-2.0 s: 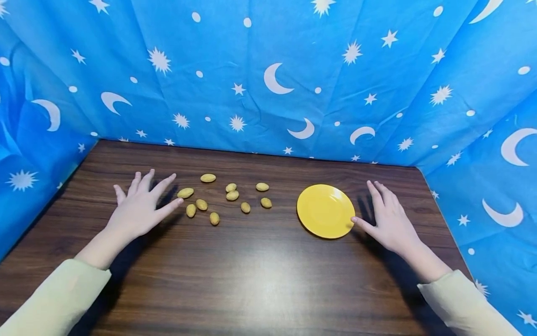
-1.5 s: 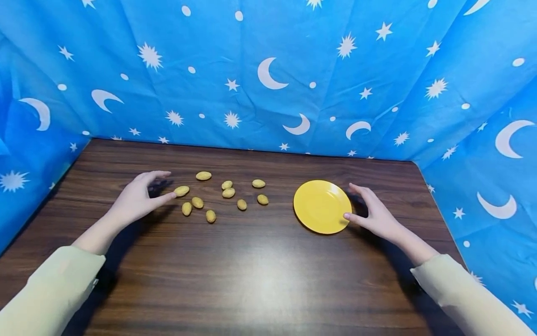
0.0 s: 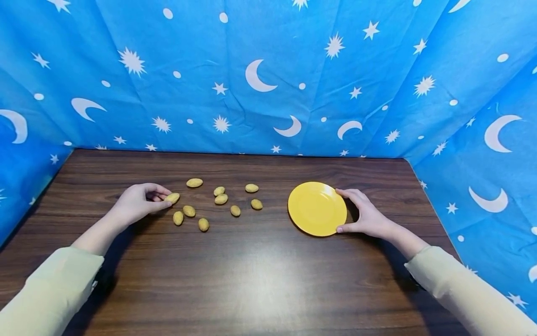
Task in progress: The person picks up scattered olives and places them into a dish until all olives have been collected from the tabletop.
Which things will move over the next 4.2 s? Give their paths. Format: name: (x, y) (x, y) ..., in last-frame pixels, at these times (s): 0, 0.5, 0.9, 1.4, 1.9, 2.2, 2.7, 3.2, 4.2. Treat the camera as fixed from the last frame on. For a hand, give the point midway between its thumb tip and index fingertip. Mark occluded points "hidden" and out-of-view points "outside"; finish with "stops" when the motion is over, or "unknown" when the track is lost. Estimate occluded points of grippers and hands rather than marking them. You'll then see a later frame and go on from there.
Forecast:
yellow-green olive: (172, 199) (181, 195) (208, 191) (250, 187) (286, 195) (301, 203) (307, 210) stops
left hand: (164, 197) (172, 194) (197, 191) (238, 188) (274, 195) (289, 202) (295, 208) (295, 209) (253, 177)

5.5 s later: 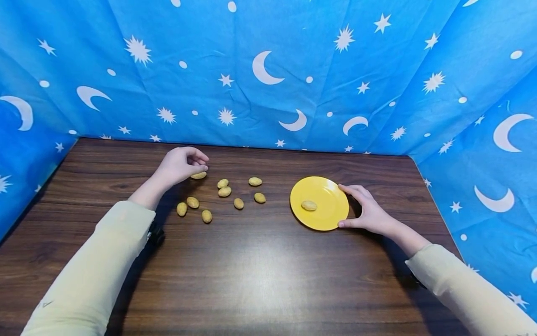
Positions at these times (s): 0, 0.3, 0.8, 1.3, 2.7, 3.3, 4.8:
yellow-green olive: (199, 175) (199, 174) (199, 175) (199, 175) (253, 172) (288, 179) (305, 197)
left hand: (198, 164) (194, 169) (191, 174) (190, 175) (244, 172) (278, 180) (294, 195)

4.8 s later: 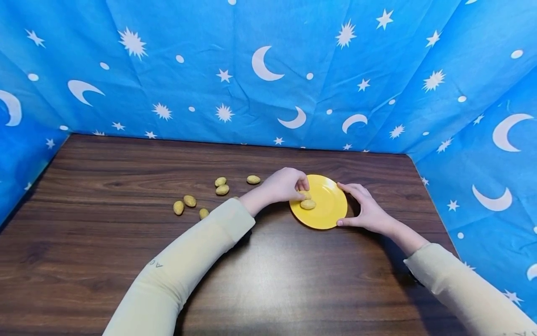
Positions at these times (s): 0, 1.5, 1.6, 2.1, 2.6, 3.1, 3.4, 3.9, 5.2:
yellow-green olive: (178, 207) (178, 207) (178, 207) (178, 207) (178, 207) (178, 207) (179, 207) (178, 206) (225, 179)
left hand: (292, 194) (233, 172) (225, 172) (190, 182) (173, 196) (168, 205) (171, 206) (171, 205) (217, 178)

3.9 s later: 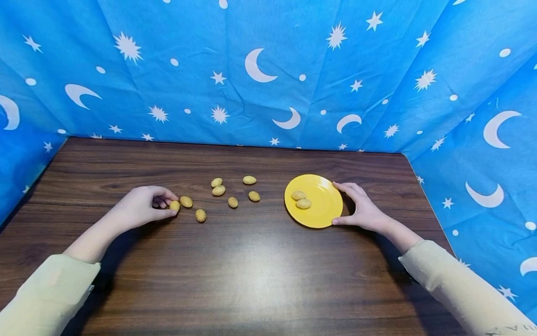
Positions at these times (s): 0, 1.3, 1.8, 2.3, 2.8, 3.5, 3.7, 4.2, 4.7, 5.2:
yellow-green olive: (175, 207) (221, 180) (259, 185) (293, 195) (311, 201) (312, 208) stops
left hand: (168, 206) (213, 179) (250, 185) (282, 195) (301, 202) (301, 207) (301, 208) (300, 208) (293, 202) (267, 191)

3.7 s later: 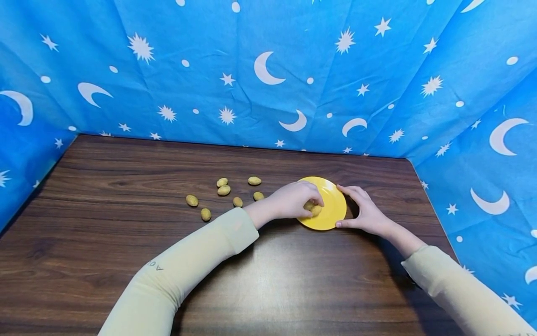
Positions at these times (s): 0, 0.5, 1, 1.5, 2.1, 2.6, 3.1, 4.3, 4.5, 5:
left hand: (305, 209) (305, 209) (297, 203) (272, 192) (242, 184) (216, 179) (195, 183) (186, 200) (186, 201) (190, 196)

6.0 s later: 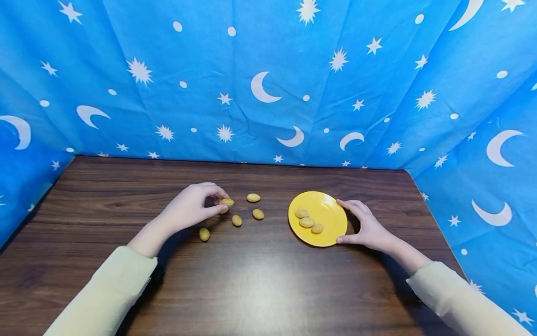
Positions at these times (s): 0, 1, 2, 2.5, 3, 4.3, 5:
yellow-green olive: (227, 203) (267, 204) (295, 200) (299, 204) stops
left hand: (217, 202) (258, 204) (286, 201) (289, 204) (288, 203) (242, 190) (219, 190)

